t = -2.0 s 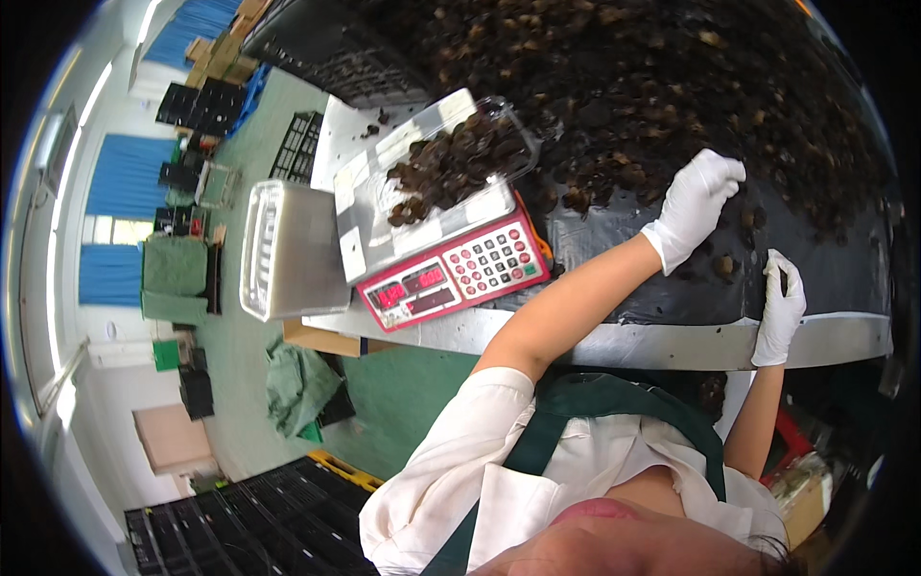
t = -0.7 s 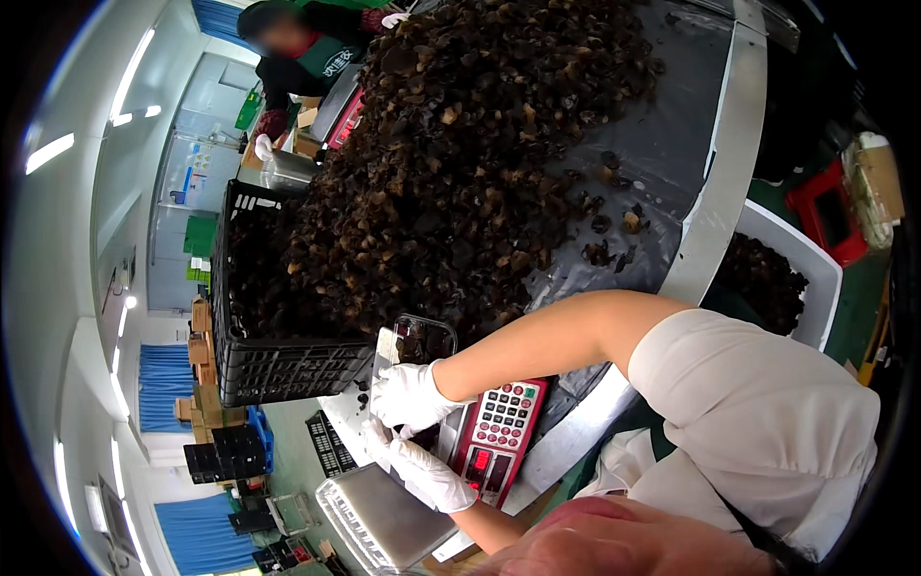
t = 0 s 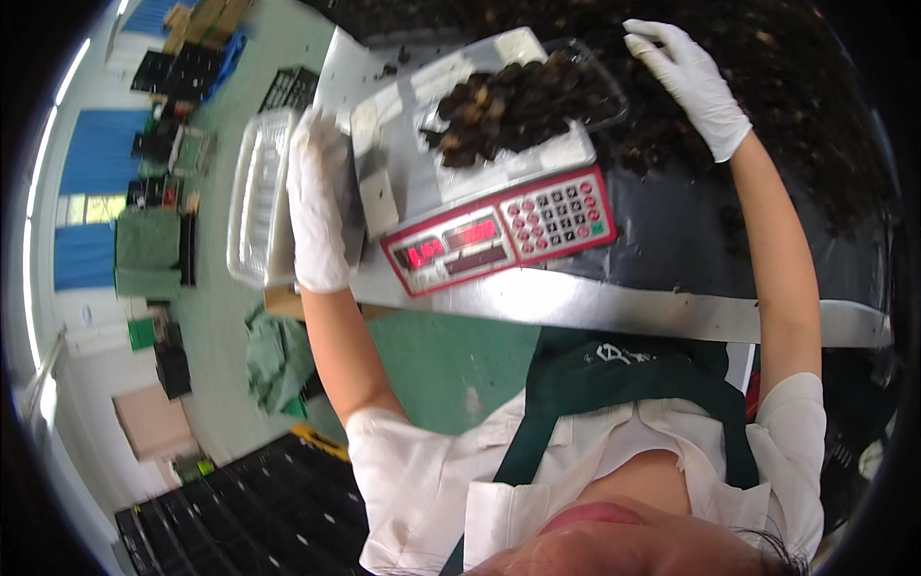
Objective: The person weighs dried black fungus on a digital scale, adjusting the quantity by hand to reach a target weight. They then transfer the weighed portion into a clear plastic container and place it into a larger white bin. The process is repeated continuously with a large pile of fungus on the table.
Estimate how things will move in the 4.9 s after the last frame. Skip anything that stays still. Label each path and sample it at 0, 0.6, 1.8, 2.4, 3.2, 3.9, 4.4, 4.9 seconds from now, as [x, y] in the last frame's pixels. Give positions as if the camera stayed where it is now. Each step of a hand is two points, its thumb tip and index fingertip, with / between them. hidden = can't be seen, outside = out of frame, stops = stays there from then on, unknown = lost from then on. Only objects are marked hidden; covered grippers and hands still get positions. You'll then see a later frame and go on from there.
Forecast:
left hand: [304, 139]/[316, 114] [418, 141]/[410, 125] [393, 157]/[373, 128] [478, 118]/[470, 96] [583, 234]/[581, 219] [576, 223]/[572, 222] [592, 205]/[592, 172] [600, 218]/[599, 211]
right hand: [631, 45]/[629, 26] [604, 49]/[602, 62] [665, 93]/[670, 85] [520, 66]/[527, 47] [588, 239]/[583, 206] [653, 193]/[647, 170] [616, 177]/[603, 147] [611, 207]/[594, 187]

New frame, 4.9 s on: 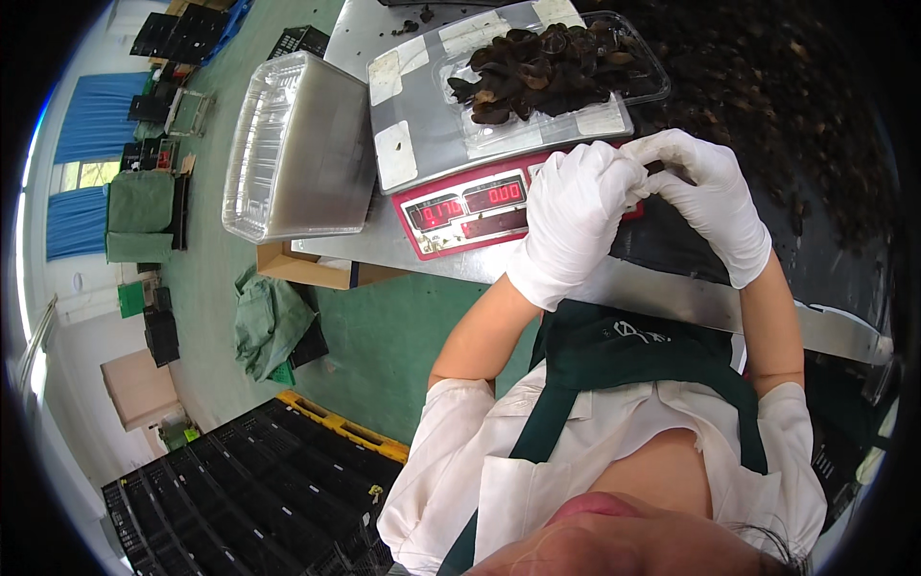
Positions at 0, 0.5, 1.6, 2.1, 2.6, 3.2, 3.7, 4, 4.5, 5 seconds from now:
clear plastic tray of black fungus: [554, 75] [554, 75] [540, 75] [724, 169] [815, 298] [848, 314] [851, 317] stops
left hand: [630, 192]/[633, 184] [513, 181]/[511, 162] [439, 108]/[429, 93] [616, 154]/[601, 111] [790, 271]/[788, 229] [757, 252]/[758, 217] [736, 247]/[737, 217] [733, 249]/[735, 226] [715, 236]/[711, 205] [372, 56]/[338, 36]
right hand: [643, 182]/[629, 160] [502, 69]/[471, 58] [610, 35]/[610, 41] [772, 162]/[761, 155] [837, 329]/[833, 328] [830, 303]/[836, 301] [842, 304]/[846, 300] [823, 298]/[830, 298] [816, 293]/[838, 278] [820, 287]/[835, 270]

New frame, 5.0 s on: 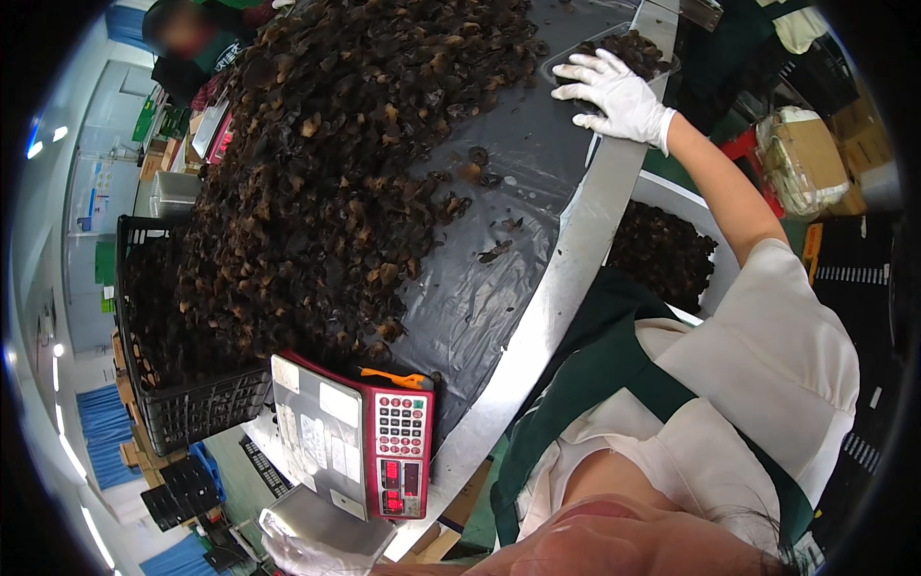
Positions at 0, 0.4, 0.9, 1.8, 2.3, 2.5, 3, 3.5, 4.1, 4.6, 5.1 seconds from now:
clear plastic tray of black fungus: hidden hidden hidden hidden hidden hidden hidden [308, 450] [326, 427] [321, 427] [316, 416]
large handful of black fungus: hidden hidden hidden hidden hidden [385, 210] [352, 245] [359, 201] [298, 404] [305, 414] [314, 413]
left hand: [280, 504]/[263, 506] [283, 460]/[272, 462] [291, 533]/[289, 534] [496, 342]/[491, 325] [521, 334]/[519, 313] [520, 338]/[520, 316] [511, 327]/[512, 317] [335, 477]/[308, 479] [349, 436]/[293, 458] [353, 437]/[296, 460] [336, 432]/[292, 419]
right hand: [579, 120]/[561, 92] [485, 181]/[468, 150] [464, 180]/[458, 156] [415, 209]/[402, 192] [388, 248]/[368, 230] [378, 231]/[370, 215] [352, 259]/[348, 240] [307, 203]/[312, 199] [293, 433]/[294, 417] [323, 398]/[270, 403] [321, 386]/[306, 373]

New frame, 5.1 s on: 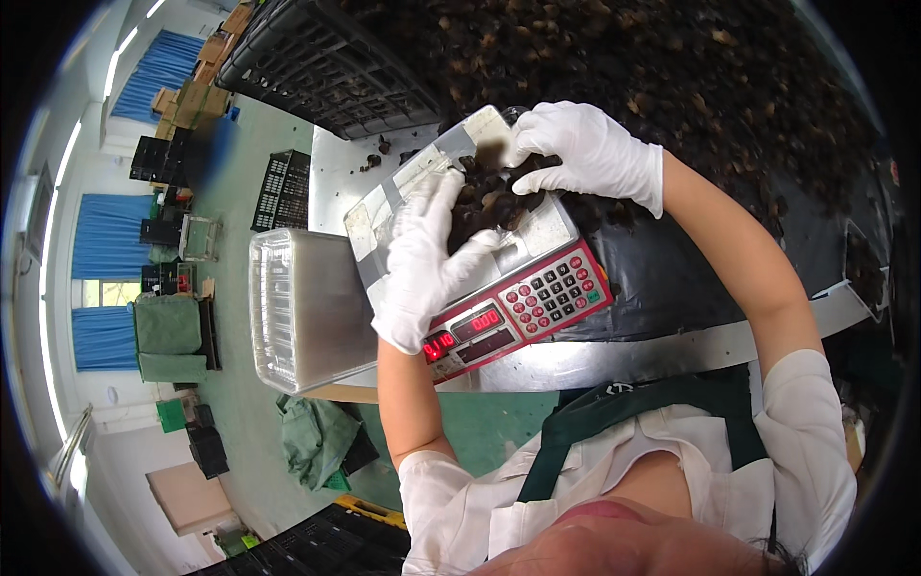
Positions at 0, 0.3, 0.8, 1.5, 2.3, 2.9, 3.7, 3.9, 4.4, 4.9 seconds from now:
left hand: [476, 232]/[443, 174] [430, 142]/[412, 110] [627, 124]/[626, 83] [657, 170]/[681, 120] [646, 325]/[661, 302] [537, 302]/[544, 286] [422, 261]/[389, 236] [420, 260]/[387, 237] [439, 250]/[400, 215] [411, 270]/[369, 246]
right hand: [526, 182]/[522, 155] [667, 169]/[670, 151] [753, 278]/[771, 251] [756, 276]/[769, 256] [617, 201]/[599, 162] [683, 101]/[657, 123] [707, 154]/[702, 112] [705, 188]/[705, 124] [665, 153]/[659, 149] [681, 127]/[678, 119]

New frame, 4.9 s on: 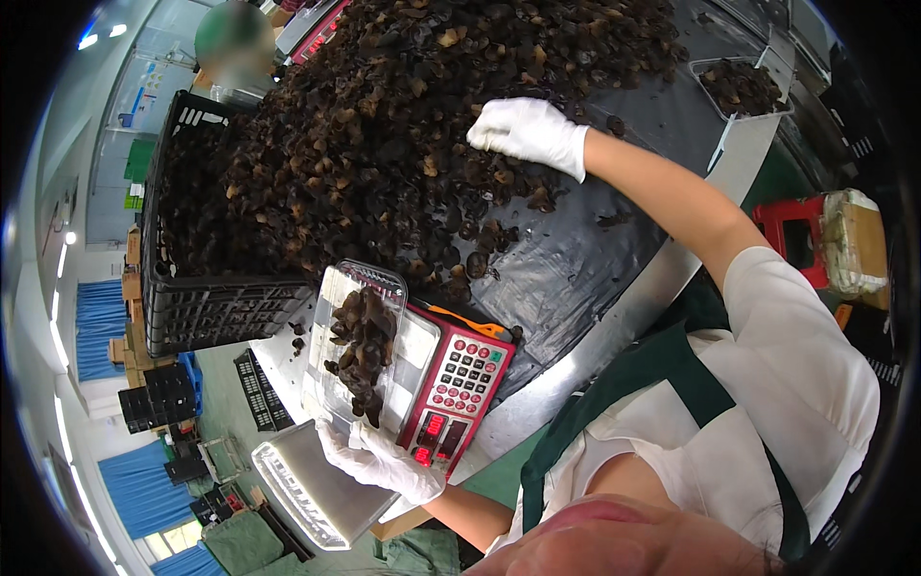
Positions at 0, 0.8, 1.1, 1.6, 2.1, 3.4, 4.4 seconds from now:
handful of black fungus: [497, 144] [399, 185] [360, 375] [366, 347] [366, 347] hidden hidden
left hand: [357, 426]/[323, 425] [355, 430]/[317, 430] [378, 393]/[312, 389] [380, 387]/[299, 376] [319, 340]/[317, 327] [307, 420]/[260, 417] [357, 424]/[313, 411]
right hand: [476, 151]/[473, 142] [359, 237]/[359, 228] [358, 408]/[339, 392] [288, 290]/[306, 302] [516, 126]/[508, 143] [454, 242]/[420, 232] [463, 198]/[420, 196]

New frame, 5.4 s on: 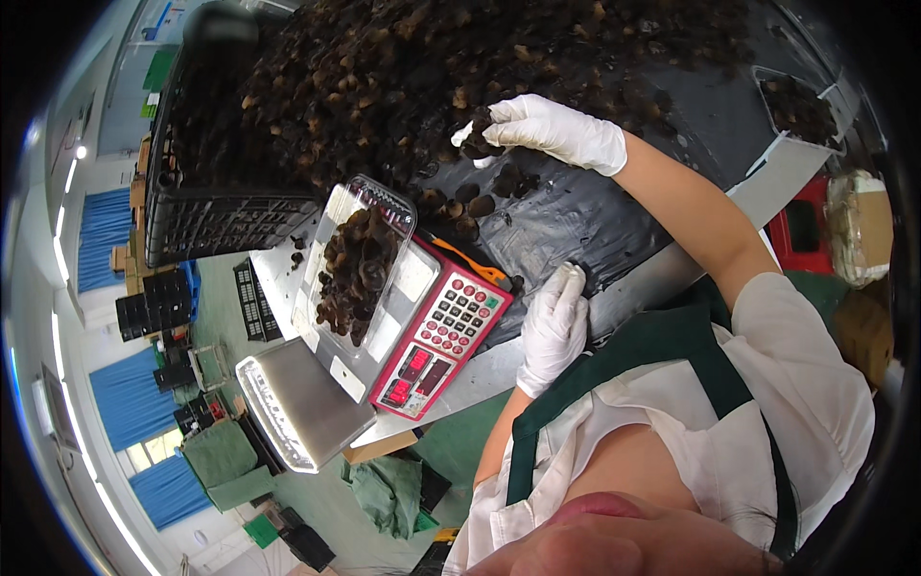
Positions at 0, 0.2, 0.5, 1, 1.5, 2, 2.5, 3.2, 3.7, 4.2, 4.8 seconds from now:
small clump of black fungus: [482, 134] [502, 140] [543, 191] [576, 235] [578, 214] [480, 182] [372, 159] hidden hidden hidden hidden
left hand: [577, 301]/[580, 272] [581, 296]/[589, 267] [560, 260]/[524, 222] [559, 235]/[573, 218] [553, 253]/[582, 236] [584, 297]/[586, 273] [598, 294]/[596, 270] [601, 293]/[600, 270] [608, 290]/[603, 267] [599, 285]/[598, 267] [324, 398]/[325, 384]
right hand: [482, 137]/[473, 144] [507, 135]/[494, 144] [548, 203]/[519, 184] [617, 179]/[591, 168] [573, 202]/[573, 201] [492, 214]/[455, 190] [366, 182]/[356, 159] [387, 204]/[359, 179] [369, 184]/[358, 181] [360, 138]/[366, 122] [384, 138]/[378, 129]

